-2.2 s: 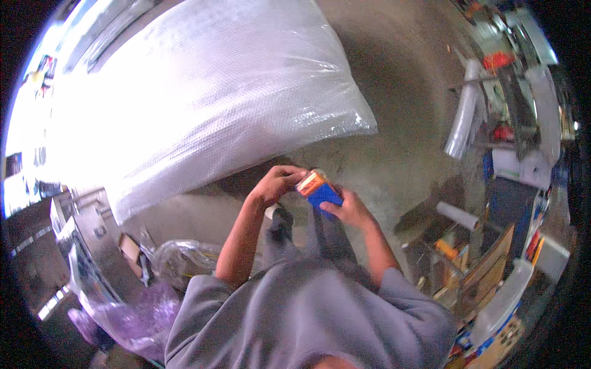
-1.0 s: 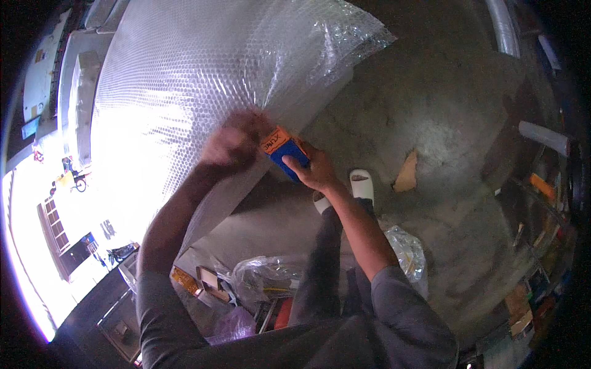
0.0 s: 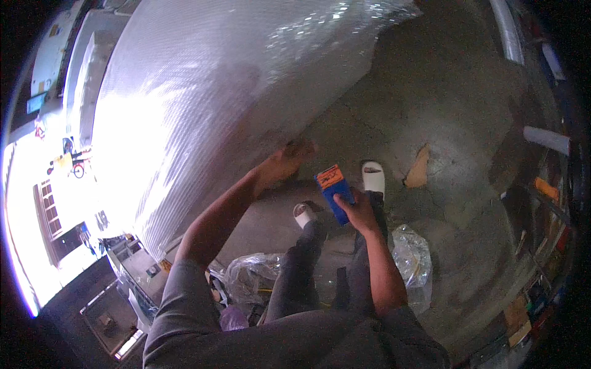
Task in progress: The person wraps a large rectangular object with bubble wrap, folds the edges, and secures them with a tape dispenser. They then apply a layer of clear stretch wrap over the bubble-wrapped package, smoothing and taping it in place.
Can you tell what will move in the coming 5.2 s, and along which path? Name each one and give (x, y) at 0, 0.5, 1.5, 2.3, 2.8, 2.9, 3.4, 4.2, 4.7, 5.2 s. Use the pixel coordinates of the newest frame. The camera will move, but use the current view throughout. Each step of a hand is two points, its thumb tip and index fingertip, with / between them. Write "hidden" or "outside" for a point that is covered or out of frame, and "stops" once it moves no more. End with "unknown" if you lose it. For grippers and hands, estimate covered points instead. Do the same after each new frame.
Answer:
orange and blue tape dispenser: (335, 191) (214, 190) (283, 220) (200, 249) (212, 212) (221, 216) (244, 227) (179, 262) (190, 240) (212, 244)
left hand: (307, 158)/(305, 148) (155, 144)/(157, 135) (234, 181)/(238, 166) (179, 235)/(186, 235) (169, 191)/(155, 180) (195, 214)/(195, 205) (214, 210)/(214, 195) (153, 244)/(154, 242) (152, 222)/(145, 215) (185, 231)/(186, 220)
right hand: (332, 194)/(337, 189) (212, 200)/(226, 180) (278, 211)/(288, 206) (197, 261)/(207, 246) (206, 216)/(220, 211) (210, 212)/(224, 208) (240, 222)/(247, 227) (178, 269)/(185, 261) (186, 241)/(194, 237) (210, 233)/(213, 235)

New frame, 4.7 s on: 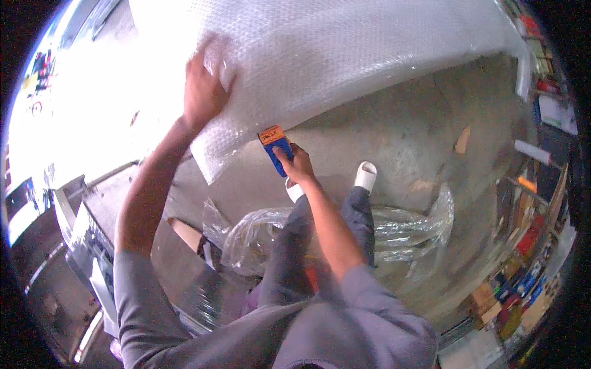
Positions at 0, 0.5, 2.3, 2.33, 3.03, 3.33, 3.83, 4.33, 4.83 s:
orange and blue tape dispenser: (277, 149) (281, 171) (538, 207) (535, 208) (548, 177) (555, 124) hidden hidden hidden
roll of clear stretch wrap: (533, 152) (533, 152) (533, 152) (533, 152) (517, 149) (507, 114) (500, 42) outside outside
left hand: (244, 84)/(244, 61) (266, 135)/(272, 117) (546, 162)/(537, 160) (547, 164)/(536, 161) (529, 149)/(524, 151) (526, 124)/(520, 121) (519, 43)/(510, 37) unknown
right hand: (274, 149)/(281, 148) (294, 151)/(286, 158) (542, 208)/(539, 209) (540, 209)/(537, 210) (549, 186)/(549, 186) (555, 126)/(553, 128) unknown

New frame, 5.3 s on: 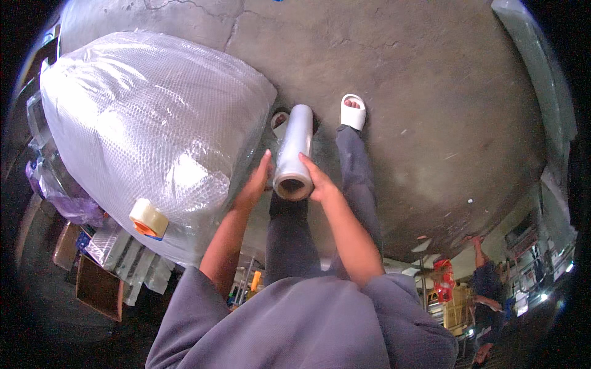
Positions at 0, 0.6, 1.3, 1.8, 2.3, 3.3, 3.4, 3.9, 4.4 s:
roll of clear stretch wrap: (295, 152) (301, 149) (322, 144) (320, 145) (314, 145) (315, 145) (316, 142) stops
left hand: (279, 157)/(279, 161) (276, 146)/(273, 151) (321, 121)/(306, 133) (299, 123)/(296, 124) (307, 122)/(275, 116) (276, 124)/(271, 129) (269, 120)/(266, 126) (261, 93)/(268, 112) (294, 96)/(293, 99)
right hand: (302, 154)/(289, 162) (302, 165)/(297, 170) (329, 180)/(329, 176) (327, 182)/(328, 182) (308, 180)/(327, 170) (308, 156)/(323, 159) (309, 156)/(324, 156) (320, 166)/(329, 157) (333, 168)/(321, 177)

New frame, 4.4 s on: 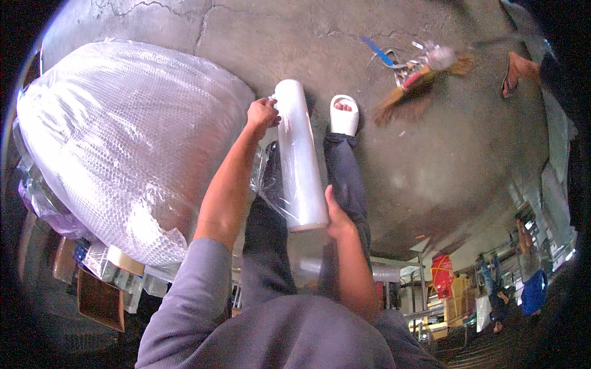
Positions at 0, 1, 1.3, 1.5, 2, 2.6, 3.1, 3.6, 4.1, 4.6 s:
roll of clear stretch wrap: (300, 155) (312, 168) (313, 167) (313, 165) (279, 169) (268, 163) (275, 162) (280, 163) (271, 166) (262, 154)
left hand: (274, 101)/(274, 104) (297, 134)/(295, 138) (264, 116)/(260, 132) (273, 154)/(255, 160) (223, 121)/(213, 122) (193, 114)/(191, 115) (199, 114)/(198, 119) (208, 122)/(206, 128) (207, 129)/(206, 134) (221, 159)/(217, 164)
right hand: (321, 191)/(309, 196) (316, 189)/(316, 191) (319, 181)/(311, 187) (317, 175)/(307, 180) (280, 202)/(299, 195) (262, 195)/(287, 184) (260, 206)/(298, 189) (270, 212)/(302, 197) (263, 227)/(286, 214) (237, 136)/(241, 126)

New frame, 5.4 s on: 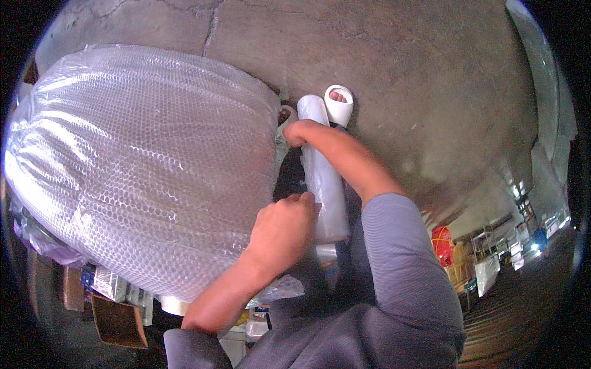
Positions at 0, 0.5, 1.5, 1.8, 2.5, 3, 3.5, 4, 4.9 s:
orange and blue tape dispenser: (175, 305) (175, 305) (175, 305) (175, 305) (175, 305) (175, 305) (175, 305) (175, 305) (181, 295)
roll of clear stretch wrap: (322, 170) (322, 170) (322, 170) (322, 170) (327, 173) (313, 177) (305, 166) (317, 166) (313, 162)
left hand: (313, 211)/(305, 209) (316, 214)/(304, 213) (314, 202)/(301, 200) (209, 169)/(204, 181) (170, 149)/(167, 154) (178, 116)/(170, 117) (174, 118)/(174, 108) (268, 199)/(240, 172) (307, 231)/(281, 209)
right hand: (292, 145)/(290, 142) (301, 155)/(302, 152) (271, 50)/(279, 56) (254, 40)/(263, 48) (315, 225)/(338, 189) (297, 217)/(323, 193) (284, 203)/(309, 174) (311, 152)/(325, 134) (201, 316)/(192, 307)

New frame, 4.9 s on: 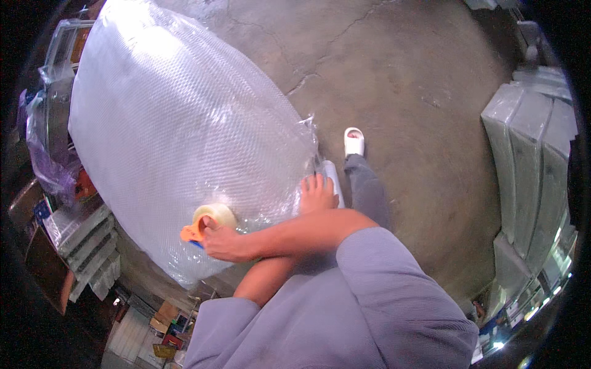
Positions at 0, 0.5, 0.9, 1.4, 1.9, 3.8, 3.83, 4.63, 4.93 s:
orange and blue tape dispenser: (208, 227) (351, 71) (338, 113) (289, 122) (285, 121) (324, 119) (322, 119) (285, 124) (275, 101)
left hand: (335, 196)/(325, 180) (326, 148)/(321, 138) (288, 150)/(282, 134) (286, 147)/(281, 135) (309, 163)/(306, 156) (315, 164)/(314, 154) (315, 165)/(314, 155) (315, 168)/(307, 154) (313, 166)/(307, 154)
right hand: (217, 251)/(214, 239) (367, 78)/(356, 79) (349, 124)/(349, 113) (303, 127)/(300, 122) (297, 126)/(292, 120) (331, 129)/(329, 118) (329, 130)/(326, 118) (297, 129)/(289, 121) (282, 108)/(279, 100)

